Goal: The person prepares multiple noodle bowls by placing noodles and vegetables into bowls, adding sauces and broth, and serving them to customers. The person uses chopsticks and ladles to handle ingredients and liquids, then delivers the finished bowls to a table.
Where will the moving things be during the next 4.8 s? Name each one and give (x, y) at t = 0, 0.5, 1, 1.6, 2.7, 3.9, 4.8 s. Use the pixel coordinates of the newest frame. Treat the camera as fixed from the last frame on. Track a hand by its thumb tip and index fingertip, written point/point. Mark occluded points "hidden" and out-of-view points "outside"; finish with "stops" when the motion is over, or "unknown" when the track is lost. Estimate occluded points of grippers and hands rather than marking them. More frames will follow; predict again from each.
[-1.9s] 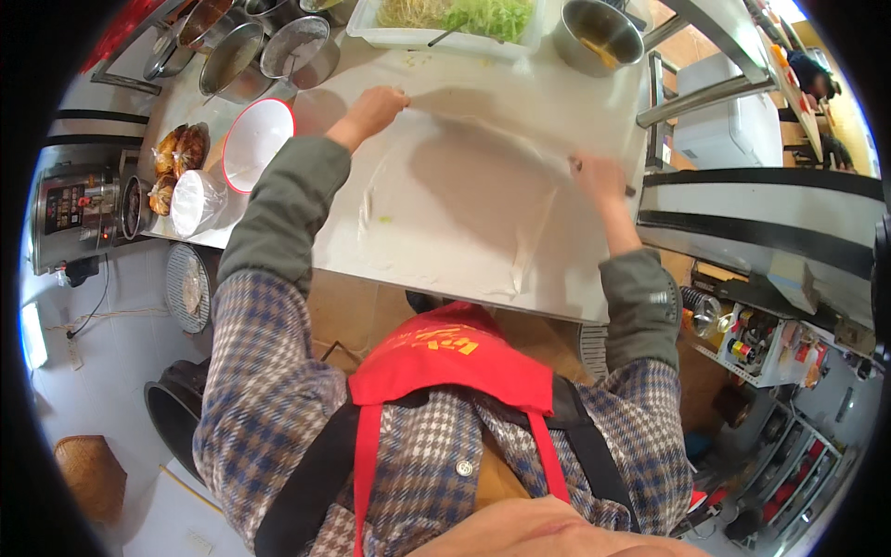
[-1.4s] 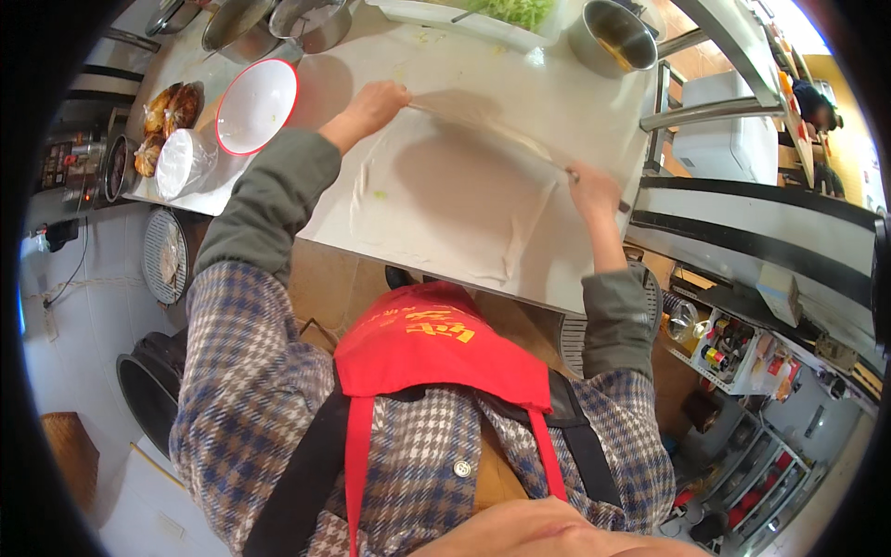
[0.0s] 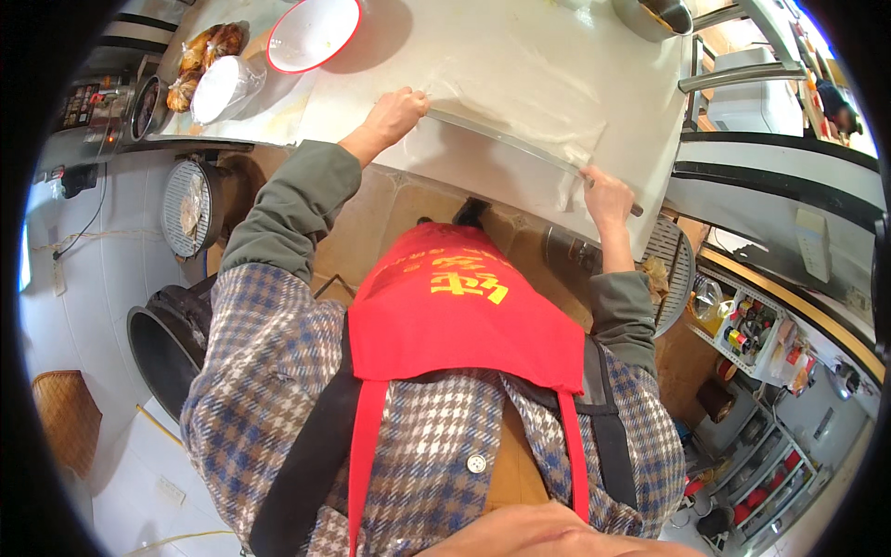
long steel knife: (512, 142) (493, 184) (526, 84) (654, 164) (616, 88) stops
white rice noodle sheet: (501, 136) (501, 136) (517, 73) (542, 38) outside (320, 35) (313, 18)
white bowl with red rim: (313, 32) (313, 32) (313, 32) (313, 32) (313, 32) (306, 23) (299, 6)
left hand: (415, 115)/(414, 118) (399, 158)/(398, 158) (426, 62)/(432, 57) (422, 155)/(433, 146) (306, 131)/(310, 125) (291, 75)/(294, 62) (286, 57)/(291, 48)
right hand: (589, 187)/(583, 181) (577, 220)/(571, 215) (591, 126)/(588, 122) (619, 238)/(635, 227) outside outside outside

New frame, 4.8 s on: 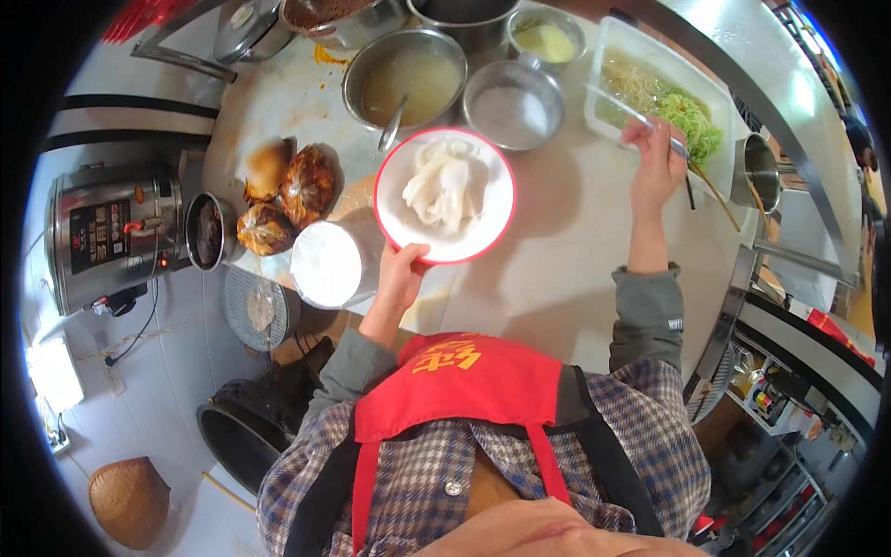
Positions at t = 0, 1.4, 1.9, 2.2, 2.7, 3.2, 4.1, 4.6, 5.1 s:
white rice noodle sheet: (443, 185) (431, 205) (432, 193) (393, 214) (308, 164) (327, 98) (334, 93) (321, 103) (282, 137)
white bowl with red rim: (444, 195) (436, 216) (431, 204) (384, 228) (299, 176) (328, 102) (335, 98) (320, 108) (266, 144)
thin metal seasoning spoon: (626, 109) (542, 127) (545, 149) stops
steel sauce ladle: (393, 124) (393, 124) (393, 124) (393, 124) (432, 81) (341, 76) (460, 18) (411, 101) (375, 125)
left hand: (424, 248)/(417, 221) (407, 267)/(402, 237) (411, 251)/(404, 222) (370, 277)/(364, 241) (295, 214)/(295, 185) (321, 140)/(318, 115) (329, 135)/(328, 117) (319, 152)/(313, 132) (277, 197)/(271, 178)
right hand: (662, 130)/(647, 122) (586, 126)/(577, 127) (584, 155)/(570, 141) (450, 128)/(426, 105) (480, 76)/(475, 86) (423, 96)/(422, 81) (526, 20)/(518, 24) (450, 118)/(426, 102) outside

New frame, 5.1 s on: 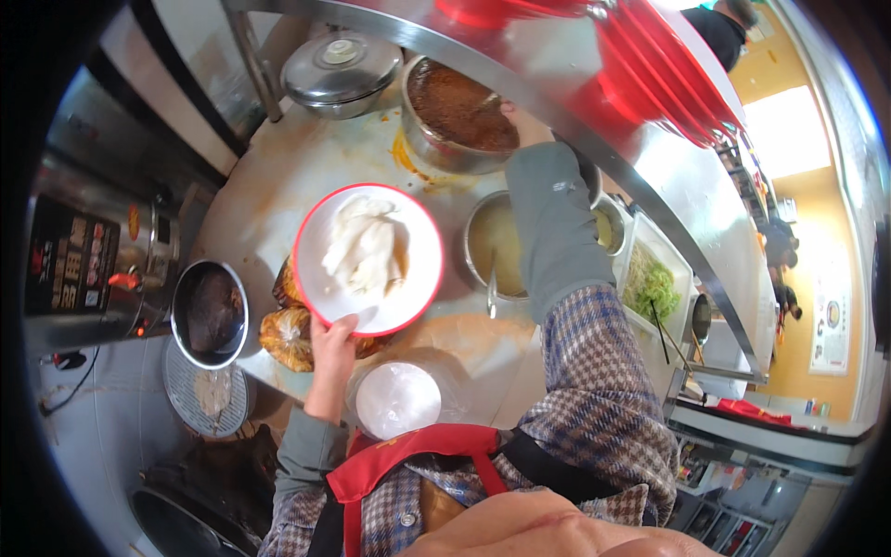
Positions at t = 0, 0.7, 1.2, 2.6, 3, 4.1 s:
white rice noodle sheet: (363, 246) (371, 230) (404, 188) (215, 302) (197, 313) (199, 313)
white bowl with red rim: (368, 259) (373, 238) (410, 189) (217, 302) (198, 313) (202, 310)
metal chili oil spoon: (489, 103) (522, 147) (510, 137) (305, 280) stops
red urn tap handle: (123, 281) (123, 281) (123, 281) (123, 281) (133, 302) (133, 307)
left hand: (349, 318)/(333, 287) (351, 286)/(340, 257) (392, 227)/(381, 205) (236, 344)/(214, 325) (222, 351)/(203, 335) (221, 347)/(201, 330)
right hand: (486, 93)/(485, 84) (531, 147)/(519, 144) (550, 124)/(542, 119) (167, 213)/(147, 184) (148, 291)/(139, 290) (157, 284)/(142, 279)

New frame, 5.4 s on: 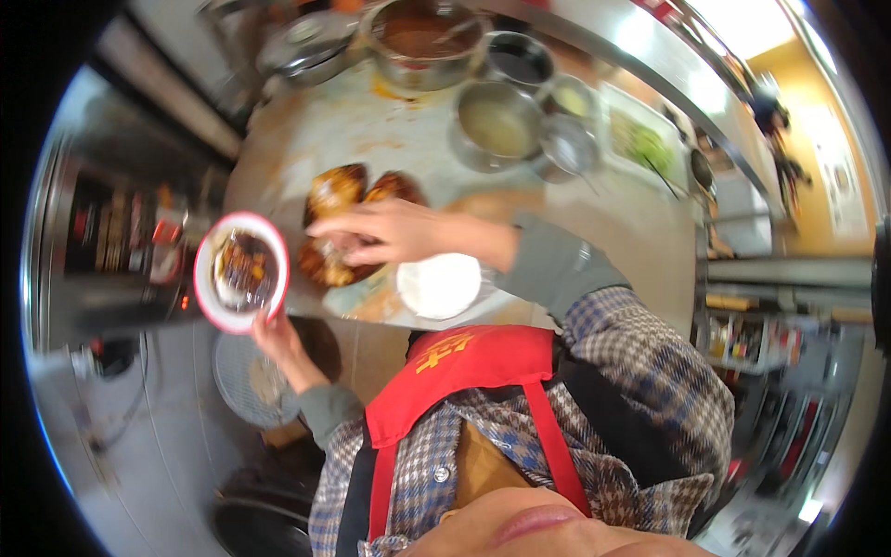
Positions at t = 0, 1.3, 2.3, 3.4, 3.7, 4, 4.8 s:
white rice noodle sheet: (242, 270) (579, 227) (585, 212) (583, 181) (585, 182) (587, 182) (580, 186)
white bowl with red rim: (241, 273) (582, 233) (589, 216) (586, 184) (590, 185) (591, 186) (585, 191)
long cooking chopsticks, black and wooden: (660, 175) (671, 147) (649, 128) (667, 134) (668, 155) (649, 131) (638, 116)
left hand: (259, 313)/(260, 307) (575, 278)/(567, 259) (580, 251)/(566, 233) (576, 212)/(565, 196) (582, 213)/(569, 195) (583, 213)/(570, 196) (578, 220)/(566, 203)
right hand: (361, 264)/(331, 239) (665, 145)/(664, 143) (654, 114)/(648, 121) (682, 128)/(680, 132) (675, 141)/(668, 143) (656, 121)/(651, 123) (651, 104)/(643, 106)

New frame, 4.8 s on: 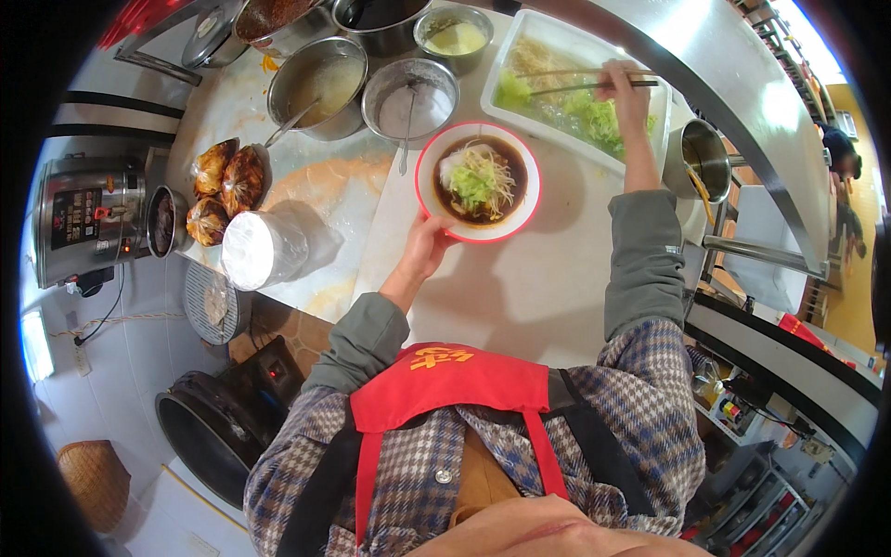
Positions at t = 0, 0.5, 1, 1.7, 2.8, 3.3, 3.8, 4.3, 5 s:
white bowl with red rim: (479, 182) (479, 179) (480, 173) (492, 175) (644, 440) (692, 449) (734, 418) (765, 355) (804, 249)
long cooking chopsticks, black and wooden: (588, 81) (581, 95) (624, 104) (666, 163) hidden hidden hidden hidden hidden
left hand: (448, 221)/(449, 195) (449, 216)/(449, 191) (451, 211)/(450, 189) (459, 212)/(464, 187) (627, 443)/(631, 434) (681, 450)/(683, 446) (724, 422)/(725, 420) (763, 364)/(760, 350) (715, 173)/(699, 168)
right hand: (613, 62)/(603, 66) (596, 82)/(593, 87) (652, 96)/(650, 103) (674, 148)/(668, 149) (583, 495)/(589, 490) (621, 502)/(614, 503) (704, 460)/(705, 452) (776, 356)/(767, 346) (815, 264)/(809, 252)

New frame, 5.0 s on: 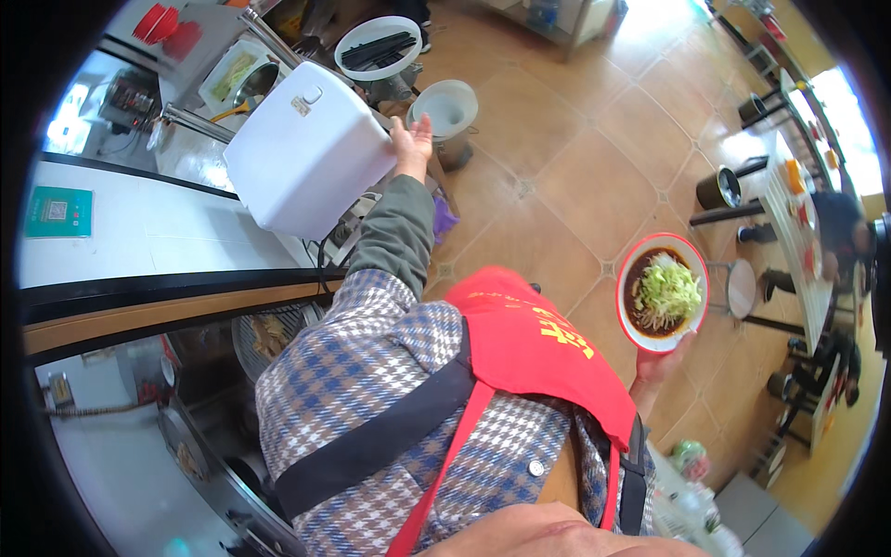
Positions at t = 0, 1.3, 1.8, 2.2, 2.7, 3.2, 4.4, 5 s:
white bowl with red rim: (663, 292) (760, 241) (763, 225) (783, 227) (824, 237) (837, 283) (792, 269) (803, 257)
bunch of black chopsticks: hidden hidden (734, 176) (746, 210) (777, 234) (797, 280) (793, 243) (532, 151)
left hand: (392, 119)/(402, 125) (362, 77)/(362, 77) (703, 175)/(696, 181) (723, 203)/(716, 210) (760, 220)/(752, 222) (785, 268)/(775, 276) (789, 251)/(786, 259) (535, 179)/(545, 204)
right hand: (694, 335)/(684, 306) (757, 292)/(750, 270) (747, 287)/(739, 263) (755, 286)/(747, 265) (787, 302)/(779, 284) (802, 337)/(793, 318) (782, 296)/(774, 291) (694, 268)/(687, 265)

